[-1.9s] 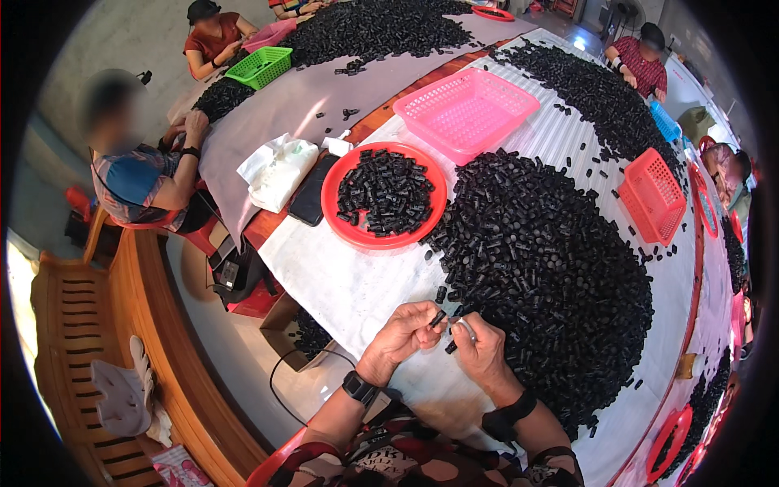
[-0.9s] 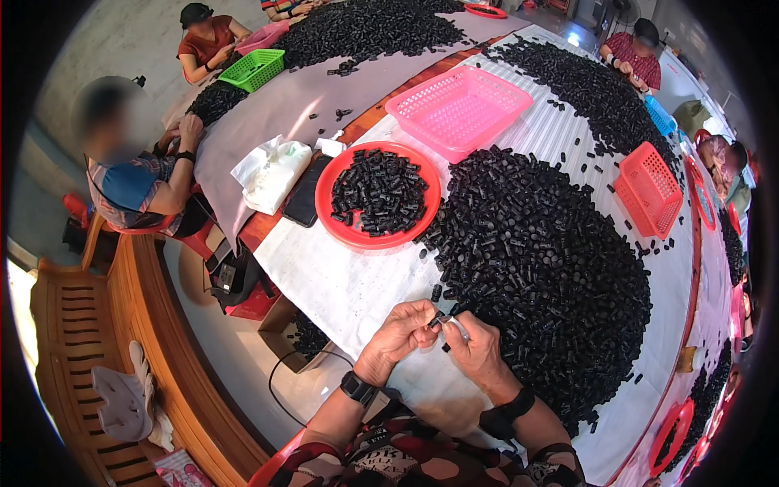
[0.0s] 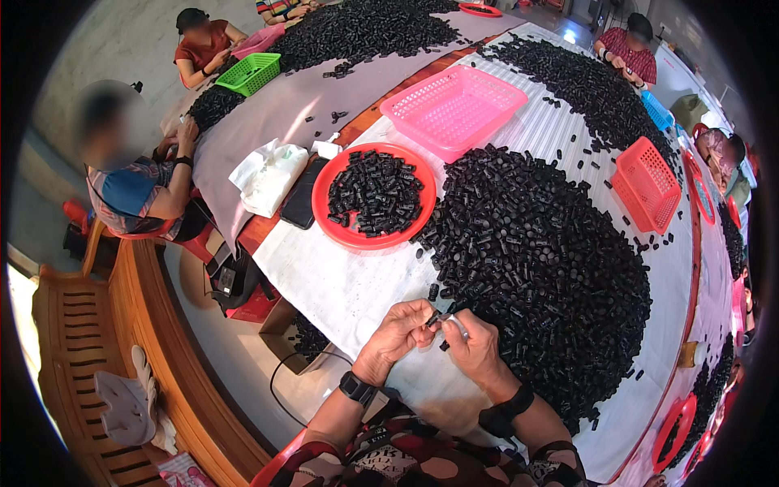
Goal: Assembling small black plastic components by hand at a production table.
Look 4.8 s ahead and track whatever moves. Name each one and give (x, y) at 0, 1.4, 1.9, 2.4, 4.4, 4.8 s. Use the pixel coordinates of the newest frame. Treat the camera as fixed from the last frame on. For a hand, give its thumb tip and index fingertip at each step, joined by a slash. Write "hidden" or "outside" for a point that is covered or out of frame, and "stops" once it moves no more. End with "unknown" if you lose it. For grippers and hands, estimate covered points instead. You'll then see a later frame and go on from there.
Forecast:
small black plastic component: (433, 292) (434, 309) stops
left hand: (427, 307)/(434, 319) (427, 303)/(440, 302) (427, 307)/(443, 305) (428, 309)/(444, 308) (428, 305)/(443, 313) (428, 306)/(442, 316)

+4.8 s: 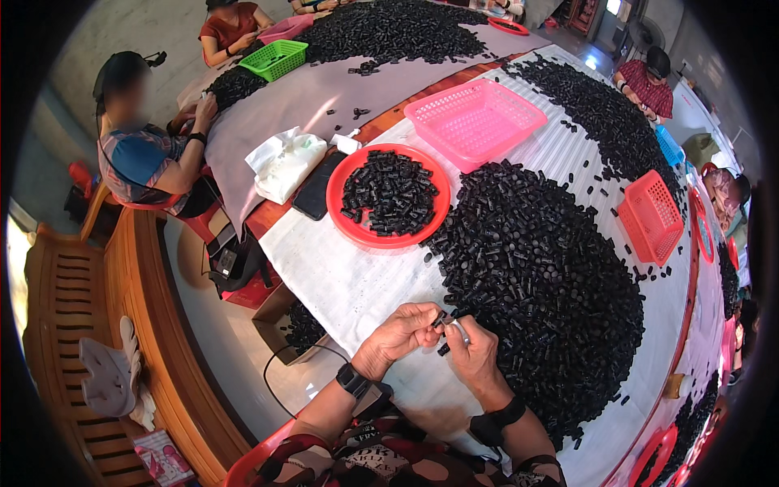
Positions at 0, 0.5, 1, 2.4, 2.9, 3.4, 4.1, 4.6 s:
small black plastic component: (427, 257) (427, 257) (427, 257) (427, 257) (427, 257) (431, 281) (435, 317) (439, 319)
left hand: (431, 310)/(443, 321) (434, 312)/(443, 321) (433, 308)/(440, 323) (432, 309)/(441, 321) (434, 294)/(436, 302) (428, 273)/(429, 257) (428, 313)/(441, 311) (432, 312)/(445, 314)

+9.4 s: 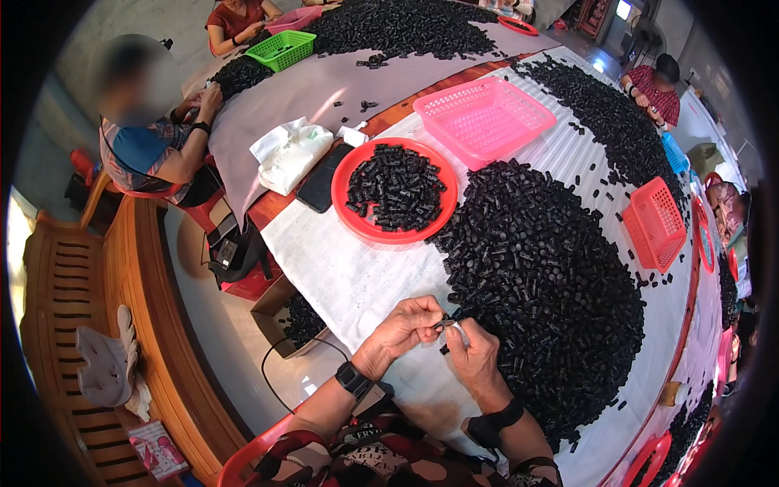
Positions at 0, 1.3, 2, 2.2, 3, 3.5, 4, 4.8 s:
left hand: (438, 311)/(438, 315) (437, 310)/(440, 313) (435, 312)/(443, 315) (433, 311)/(445, 313) (427, 301)/(447, 303) (431, 310)/(443, 313) stops

